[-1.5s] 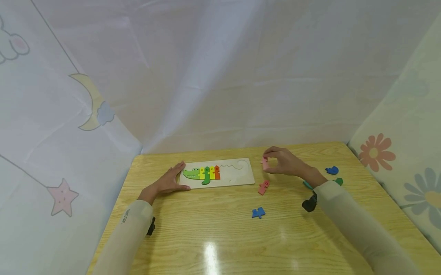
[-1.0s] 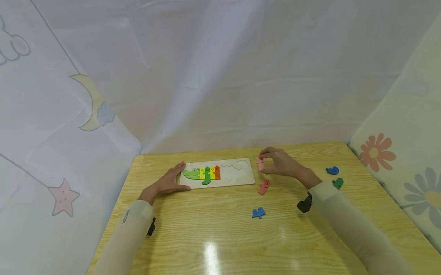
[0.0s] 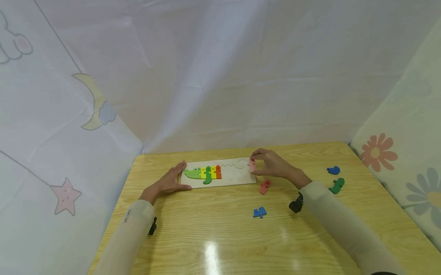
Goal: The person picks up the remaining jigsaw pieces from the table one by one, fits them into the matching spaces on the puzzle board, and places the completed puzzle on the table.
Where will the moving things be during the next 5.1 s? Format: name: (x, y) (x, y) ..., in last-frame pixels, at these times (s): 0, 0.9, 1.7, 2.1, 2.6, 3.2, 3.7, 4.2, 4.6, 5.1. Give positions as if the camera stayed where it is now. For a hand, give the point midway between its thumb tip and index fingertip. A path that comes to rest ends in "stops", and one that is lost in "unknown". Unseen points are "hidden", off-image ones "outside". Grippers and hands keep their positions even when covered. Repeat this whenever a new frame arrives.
light pink puzzle piece: (252, 166) (245, 167) (239, 168) (236, 169) (232, 170) (230, 169) (228, 170) (226, 171) stops
right hand: (256, 168) (248, 169) (242, 170) (239, 170) (235, 171) (233, 170) (231, 171) (229, 173) stops

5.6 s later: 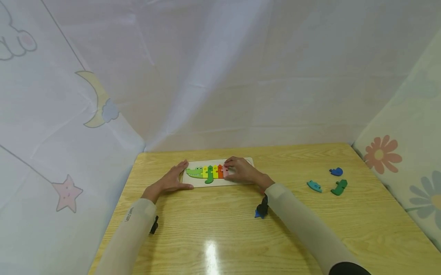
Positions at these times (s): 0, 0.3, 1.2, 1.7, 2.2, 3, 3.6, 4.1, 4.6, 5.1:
right hand: (228, 173) (228, 173) (228, 174) (229, 173) (234, 172) (239, 174) (244, 176) (251, 178) (260, 180) (266, 182)

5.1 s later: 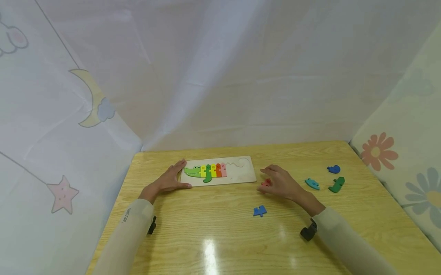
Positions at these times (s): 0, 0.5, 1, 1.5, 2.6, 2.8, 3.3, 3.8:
dark pink puzzle piece: (266, 184) (266, 184) (265, 185) (265, 186) (262, 183) (260, 181) (257, 178) (254, 176)

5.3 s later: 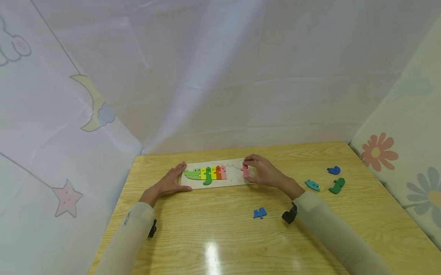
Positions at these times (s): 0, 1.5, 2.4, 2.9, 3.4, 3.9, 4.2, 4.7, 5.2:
dark pink puzzle piece: (245, 171) (240, 168) (234, 168) (233, 169) (231, 170) stops
right hand: (248, 172) (243, 169) (236, 168) (235, 169) (234, 171) stops

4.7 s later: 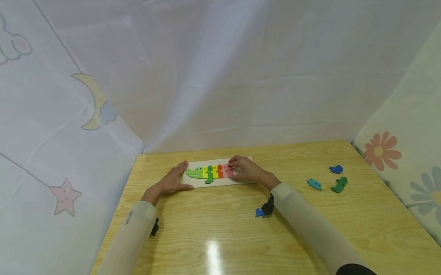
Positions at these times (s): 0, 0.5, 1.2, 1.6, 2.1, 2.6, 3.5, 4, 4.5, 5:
right hand: (233, 173) (233, 173) (234, 173) (233, 173) (233, 173) (234, 173) (242, 177) (249, 183) (255, 189) (260, 198)

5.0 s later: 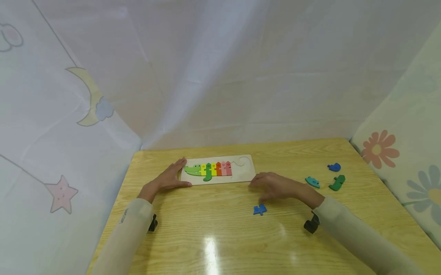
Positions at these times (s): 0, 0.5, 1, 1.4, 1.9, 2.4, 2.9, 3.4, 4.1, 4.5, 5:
blue rectangular puzzle piece: (260, 209) (259, 209) (258, 206) (256, 203) (257, 203) (257, 203) (257, 203) (258, 202) (257, 199) (255, 196) (254, 190)
right hand: (258, 196) (261, 204) (260, 205) (259, 204) (262, 204) (260, 205) (260, 206) (261, 206) (260, 203) (259, 200) (257, 195)

